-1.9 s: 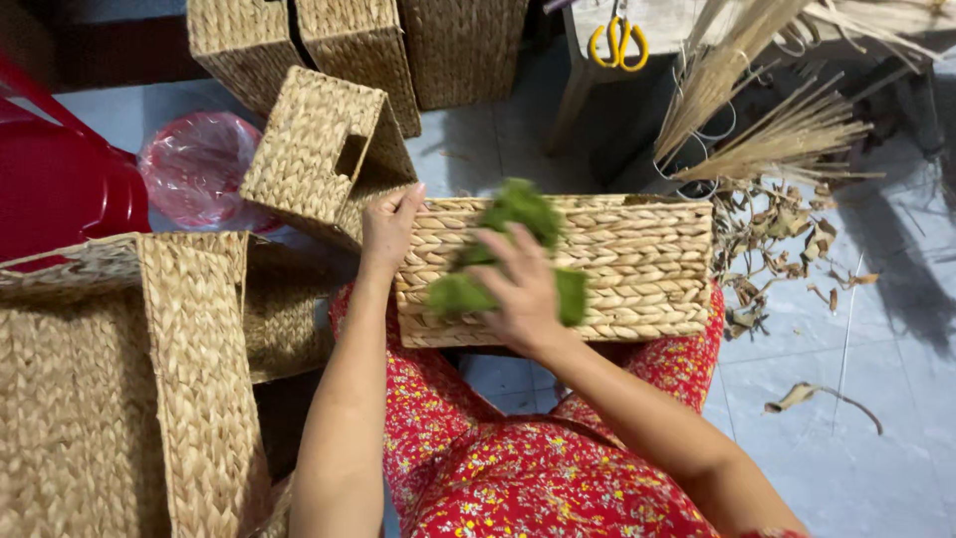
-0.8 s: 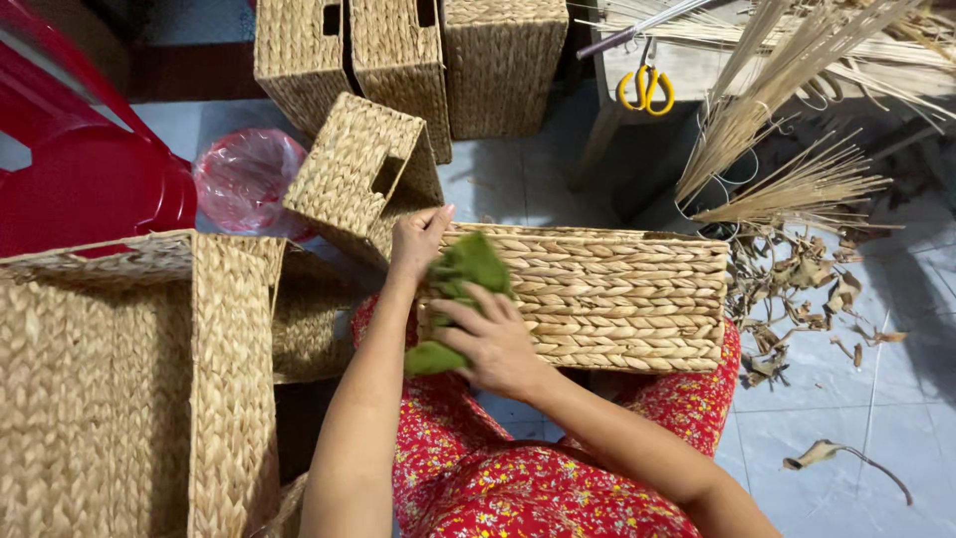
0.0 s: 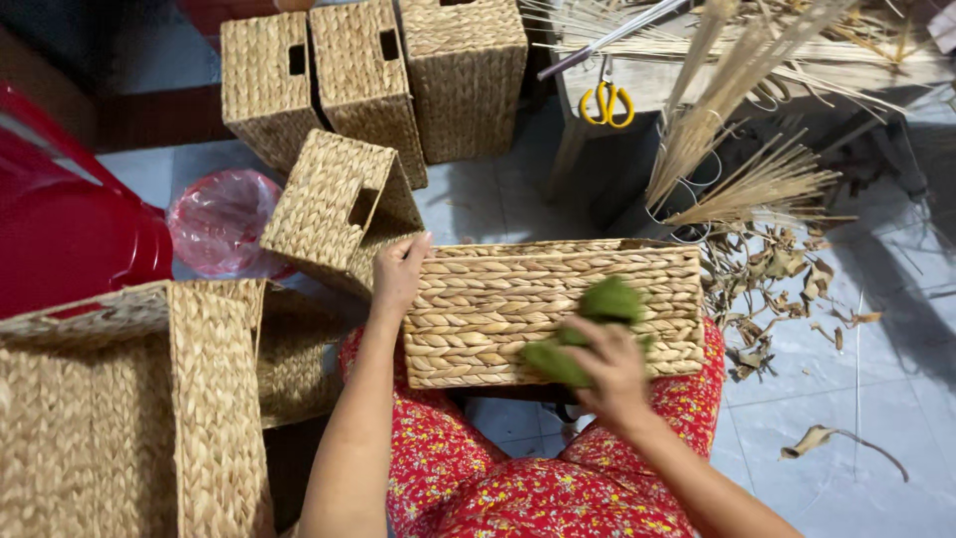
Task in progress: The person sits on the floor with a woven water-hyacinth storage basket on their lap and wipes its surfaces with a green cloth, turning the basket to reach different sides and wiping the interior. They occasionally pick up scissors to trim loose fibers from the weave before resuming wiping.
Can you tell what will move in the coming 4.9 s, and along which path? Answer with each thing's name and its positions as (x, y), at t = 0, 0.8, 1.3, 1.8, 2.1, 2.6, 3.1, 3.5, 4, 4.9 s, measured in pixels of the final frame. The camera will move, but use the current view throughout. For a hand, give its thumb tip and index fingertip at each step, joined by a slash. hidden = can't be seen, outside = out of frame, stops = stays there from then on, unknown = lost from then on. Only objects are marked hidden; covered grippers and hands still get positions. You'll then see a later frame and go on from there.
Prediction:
green cloth: (587, 332) (655, 343) (468, 336) (643, 312) (569, 302) (482, 301) (649, 281) (448, 322) (668, 314) (598, 296)
right hand: (579, 376)/(565, 348) (646, 390)/(626, 362) (458, 390)/(428, 359) (640, 345)/(641, 306) (551, 340)/(547, 313) (503, 345)/(471, 309) (626, 317)/(616, 279) (456, 380)/(422, 349) (658, 356)/(651, 313) (599, 323)/(604, 293)

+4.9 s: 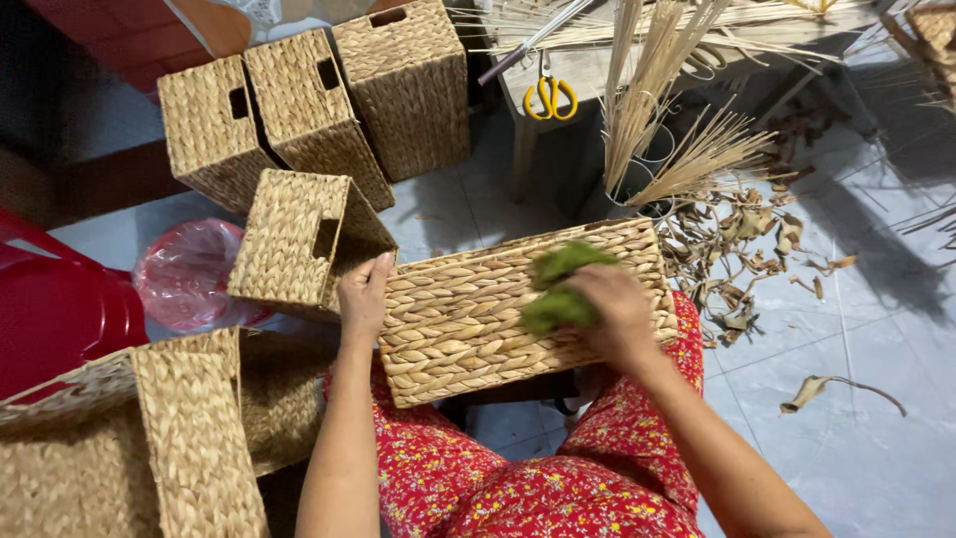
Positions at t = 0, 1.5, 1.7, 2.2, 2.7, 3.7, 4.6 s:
green cloth: (565, 287) (494, 291) (549, 271) (497, 275) (483, 290) (624, 299) (569, 293)
right hand: (571, 314)/(569, 284) (485, 332)/(472, 303) (561, 304)/(548, 274) (492, 317)/(474, 296) (500, 327)/(476, 303) (621, 329)/(605, 299) (557, 335)/(542, 298)

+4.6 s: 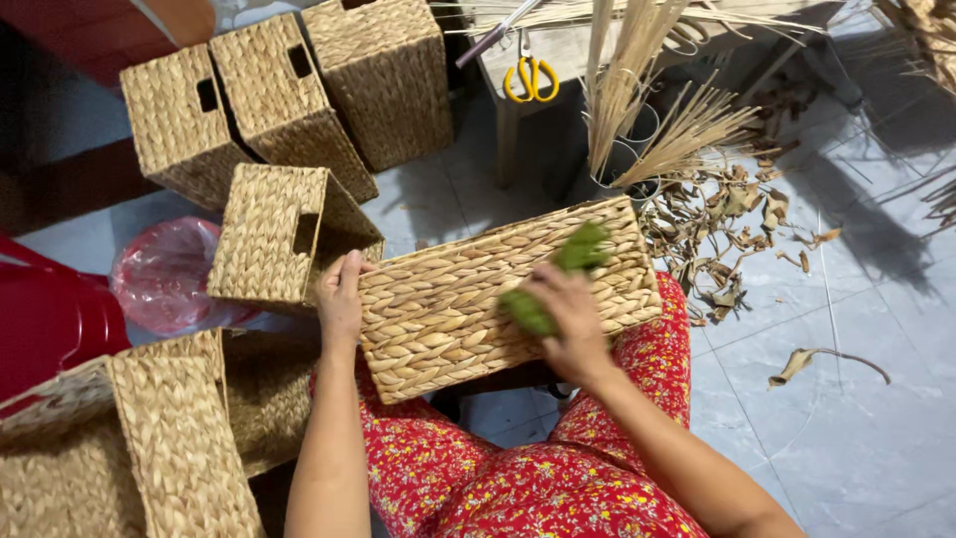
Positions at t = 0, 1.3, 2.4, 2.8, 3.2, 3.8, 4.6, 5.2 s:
woven rectangular basket: (506, 299) (505, 299) (498, 299) (520, 284) (561, 286) (526, 352) (532, 388) (557, 392)
green cloth: (556, 278) (472, 347) (661, 329) (711, 306) (709, 312) (755, 351) (521, 393) (475, 480)
left hand: (353, 254)/(369, 272) (350, 260)/(363, 280) (595, 208)/(577, 216) (560, 219)/(550, 226) (416, 238)/(426, 266) (387, 316)/(390, 341) (392, 371)/(397, 390) (420, 378)/(421, 405)
right hand: (545, 320)/(528, 284) (491, 386)/(467, 374) (669, 328)/(662, 297) (722, 291)/(716, 271) (717, 299)/(693, 274) (770, 349)/(757, 312) (530, 406)/(494, 398) (467, 520)/(432, 508)

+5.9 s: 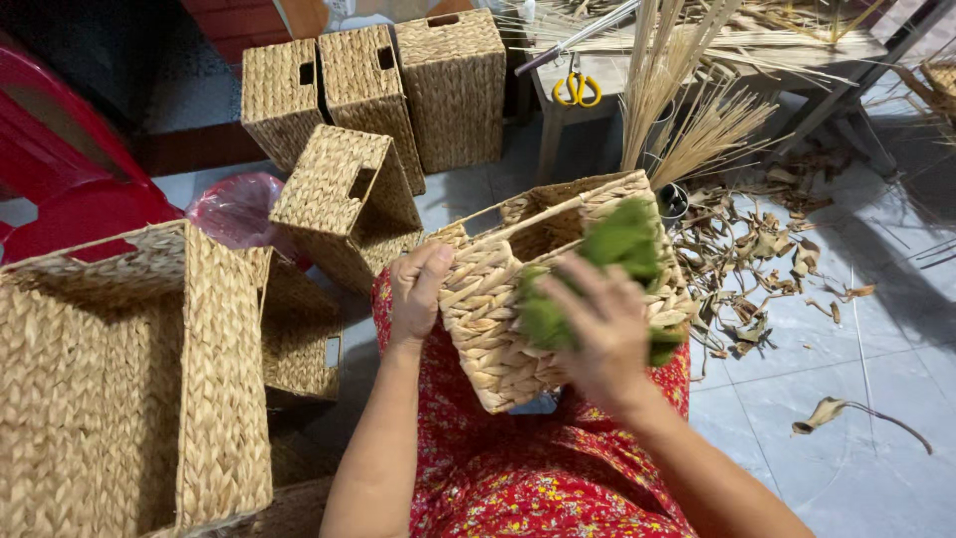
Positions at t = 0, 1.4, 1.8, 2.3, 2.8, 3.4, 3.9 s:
woven rectangular basket: (556, 288) (555, 284) (559, 286) (549, 280) (561, 269) (560, 275) (547, 292)
green cloth: (600, 279) (592, 284) (574, 309) (645, 246) (508, 325) (532, 306) (615, 213)
right hand: (565, 319)/(545, 281) (573, 333)/(567, 301) (528, 357)/(519, 323) (616, 279)/(623, 248) (494, 390)/(464, 352) (495, 365)/(482, 329) (597, 236)/(592, 201)

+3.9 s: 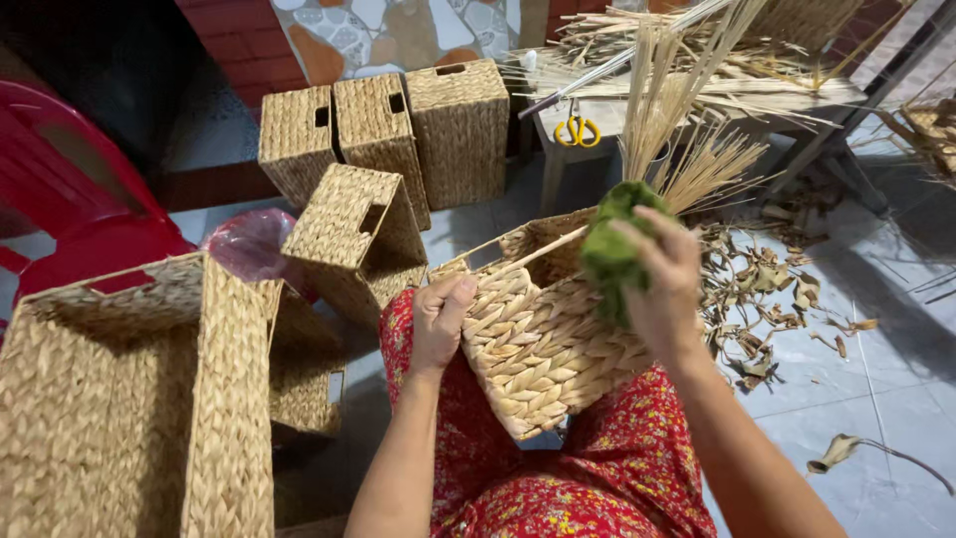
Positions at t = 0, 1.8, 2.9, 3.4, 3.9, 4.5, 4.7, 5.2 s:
woven rectangular basket: (556, 323) (562, 310) (573, 317) (585, 304) (575, 315) (538, 337) (524, 307) (535, 307)
green cloth: (620, 247) (546, 358) (571, 346) (519, 389) (694, 318) (707, 317) (728, 296) (695, 285)
right hand: (603, 269)/(597, 235) (546, 398)/(533, 365) (585, 367)/(571, 345) (525, 448)/(508, 419) (686, 331)/(700, 310) (716, 314)/(701, 305) (737, 281)/(720, 268) (704, 262)/(697, 261)

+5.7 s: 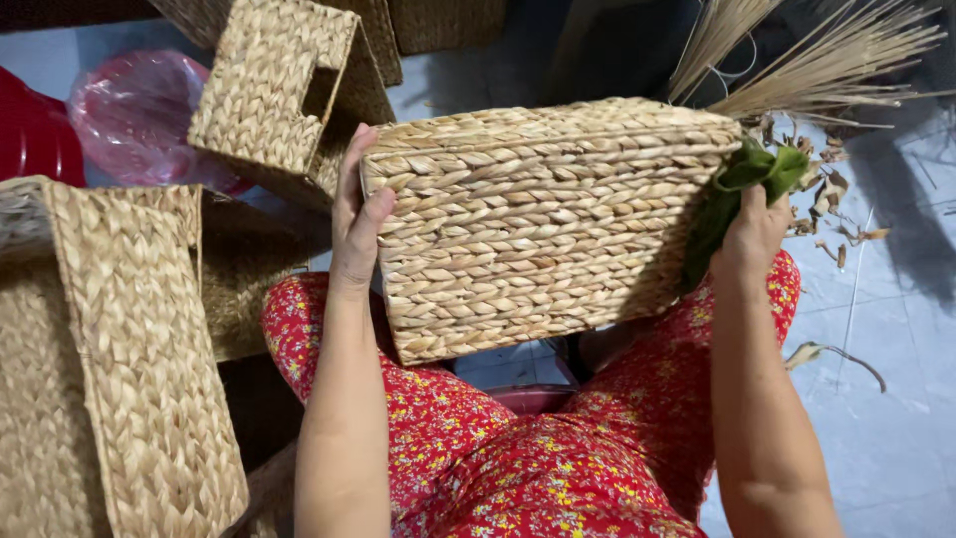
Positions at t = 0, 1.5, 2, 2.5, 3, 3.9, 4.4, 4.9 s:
woven rectangular basket: (541, 232) (529, 217) (524, 220) (527, 213) stops
green cloth: (745, 194) (425, 208) (705, 164) (443, 250) (634, 211) (489, 302) (616, 267) (511, 271)
left hand: (385, 194)/(371, 135) (342, 165)/(357, 133) (352, 163)/(364, 130) (344, 163)/(357, 131) (347, 162)/(360, 131) (344, 169)/(358, 134) (342, 168)/(356, 134) (357, 171)/(355, 134)
right hand: (749, 175)/(752, 163) (404, 253)/(380, 216) (686, 177)/(692, 137) (422, 309)/(397, 274) (615, 239)/(619, 209) (492, 341)/(468, 328) (566, 307)/(574, 265) (502, 311)/(493, 295)

